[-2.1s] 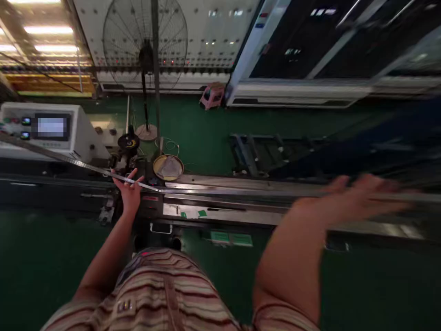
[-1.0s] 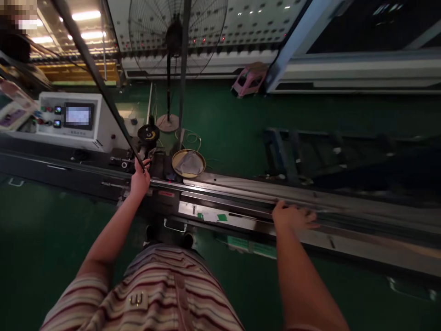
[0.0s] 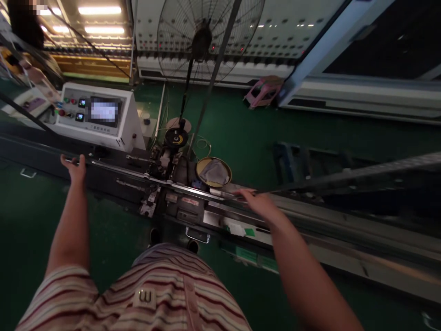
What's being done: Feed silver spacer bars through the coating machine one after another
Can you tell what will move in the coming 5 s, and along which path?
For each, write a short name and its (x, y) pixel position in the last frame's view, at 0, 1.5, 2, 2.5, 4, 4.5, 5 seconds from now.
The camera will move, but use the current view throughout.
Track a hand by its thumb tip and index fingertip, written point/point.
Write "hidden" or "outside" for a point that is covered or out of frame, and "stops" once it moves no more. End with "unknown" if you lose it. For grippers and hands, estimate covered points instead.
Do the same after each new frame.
silver spacer bar frame: (165, 182) (209, 179) (325, 221) (254, 208) (240, 199) (199, 191) (167, 182)
left hand: (85, 158)/(68, 154) (154, 170)/(131, 158) (211, 178)/(198, 161) (186, 174)/(182, 158) unknown

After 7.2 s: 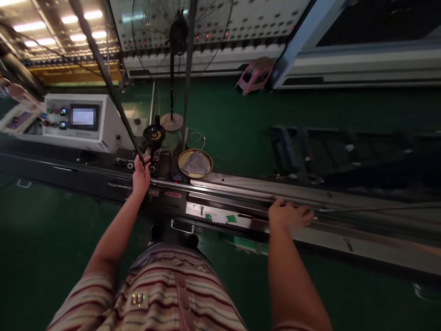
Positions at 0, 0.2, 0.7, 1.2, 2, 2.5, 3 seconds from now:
silver spacer bar frame: (220, 194) (207, 190) (173, 183) (157, 180) (111, 167) (111, 231) (67, 268)
left hand: (148, 168)/(139, 155) (134, 165)/(124, 153) (97, 159)/(82, 150) (92, 192)/(78, 189) (99, 222)/(97, 217) (102, 248)/(97, 236) (105, 271)/(87, 254)
right hand: (281, 201)/(286, 203) (263, 198)/(268, 200) (240, 198)/(255, 196) (203, 177)/(200, 180) (134, 161)/(133, 164) (167, 211)/(165, 216) (168, 257)/(169, 244)

